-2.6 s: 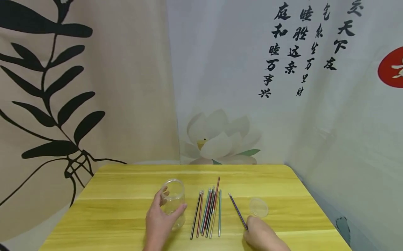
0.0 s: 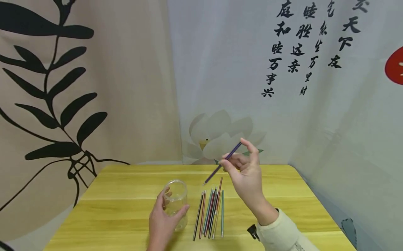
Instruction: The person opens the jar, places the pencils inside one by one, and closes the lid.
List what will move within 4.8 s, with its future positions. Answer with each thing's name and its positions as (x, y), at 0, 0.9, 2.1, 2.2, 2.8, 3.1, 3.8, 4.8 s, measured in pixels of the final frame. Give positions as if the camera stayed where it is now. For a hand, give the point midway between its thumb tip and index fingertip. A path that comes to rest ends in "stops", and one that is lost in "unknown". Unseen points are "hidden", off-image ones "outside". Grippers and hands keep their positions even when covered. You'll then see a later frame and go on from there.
purple pencil: (223, 162) (177, 193) (174, 202) stops
right hand: (226, 153) (166, 182) (176, 186) (184, 182) (230, 192) (230, 203) (227, 208) (222, 208)

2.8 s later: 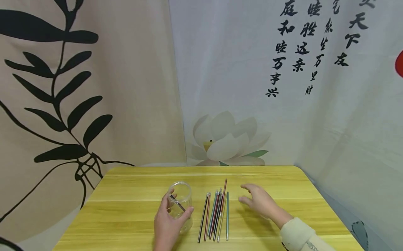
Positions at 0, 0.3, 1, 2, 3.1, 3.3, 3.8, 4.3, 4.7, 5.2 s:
teal pencil: (227, 216) (227, 216) (227, 216) (227, 216) (227, 216) (230, 217) (230, 217) (240, 225) (247, 226) (249, 218)
yellow pencil: (221, 219) (221, 219) (221, 219) (221, 219) (221, 219) (221, 219) (223, 220) (237, 229) (244, 230) (244, 226)
right hand: (235, 193) (235, 205) (232, 210) (227, 210) (223, 202) (222, 202) (223, 202) (233, 207) (232, 204) (232, 204)

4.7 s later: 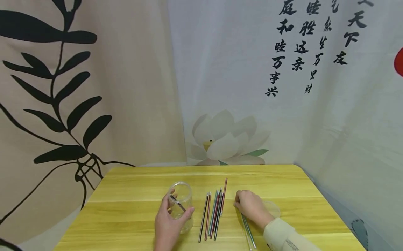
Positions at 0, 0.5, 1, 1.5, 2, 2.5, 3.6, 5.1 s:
teal pencil: (247, 225) (250, 217) (230, 188) (177, 171) (184, 174) (183, 173) (179, 209) (176, 206)
yellow pencil: (244, 229) (247, 227) (251, 223) stops
right hand: (232, 203) (232, 203) (219, 168) (184, 157) (191, 155) (186, 156) (168, 197) (249, 204)

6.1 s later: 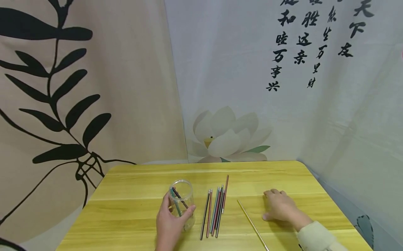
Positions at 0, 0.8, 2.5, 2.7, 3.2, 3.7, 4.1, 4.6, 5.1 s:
clear plastic jar: hidden (184, 205) (201, 212) stops
purple pencil: (181, 199) (181, 200) (198, 206) (199, 206) (200, 216) stops
teal pencil: (176, 204) (176, 204) (193, 213) (193, 213) hidden hidden hidden hidden hidden
yellow pencil: (253, 224) (253, 224) hidden (265, 161) (204, 198) (197, 200) (193, 201) (189, 203) (187, 203)
red pencil: (225, 193) (225, 193) (225, 193) (225, 193) (225, 193) (225, 193) (226, 194) (231, 198) (235, 169)
black pencil: hidden hidden (224, 213) (224, 213) (224, 213) (224, 213) (224, 213) (239, 219) (236, 218)

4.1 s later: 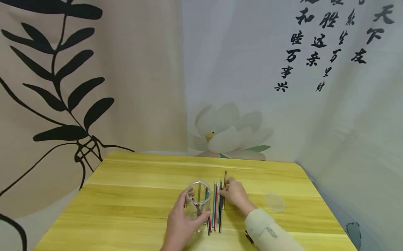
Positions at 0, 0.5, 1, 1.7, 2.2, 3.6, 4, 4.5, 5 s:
red pencil: (225, 190) (229, 194) (237, 166) (221, 166) (223, 169) (200, 198) stops
black pencil: (221, 209) (236, 215) (234, 214) (234, 214) (234, 214) (234, 216) (226, 218) (231, 223) (226, 201)
right hand: (219, 187) (228, 197) (231, 166) (214, 164) (218, 153) (219, 190) (220, 194) (220, 200) unknown

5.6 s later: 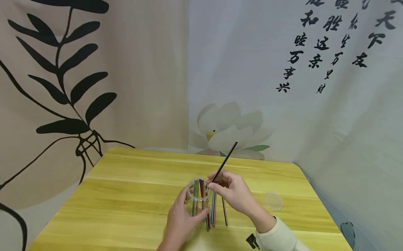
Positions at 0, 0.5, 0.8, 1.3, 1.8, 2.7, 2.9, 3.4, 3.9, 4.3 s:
clear plastic jar: (198, 202) (198, 201) (198, 201) (199, 201) (199, 202) (205, 214) stops
teal pencil: (195, 198) (195, 198) (194, 198) (194, 199) (194, 199) (200, 210) stops
yellow pencil: (198, 194) (198, 194) (197, 194) (197, 194) (197, 194) (203, 205) stops
red pencil: (202, 195) (203, 195) (202, 194) (201, 194) (201, 194) (207, 204) stops
black pencil: (222, 166) (206, 195) (206, 194) (202, 195) (202, 195) (208, 205) stops
teal pencil: (213, 206) (213, 206) (213, 206) (213, 206) (218, 214) (228, 229) (237, 198) (317, 233) (248, 209) (275, 209)
left hand: (197, 195) (197, 195) (197, 195) (197, 194) (197, 194) (203, 205) stops
right hand: (205, 180) (202, 182) (202, 180) (205, 185) (203, 191) (208, 194) (214, 169) (236, 154) (230, 169) (260, 164)

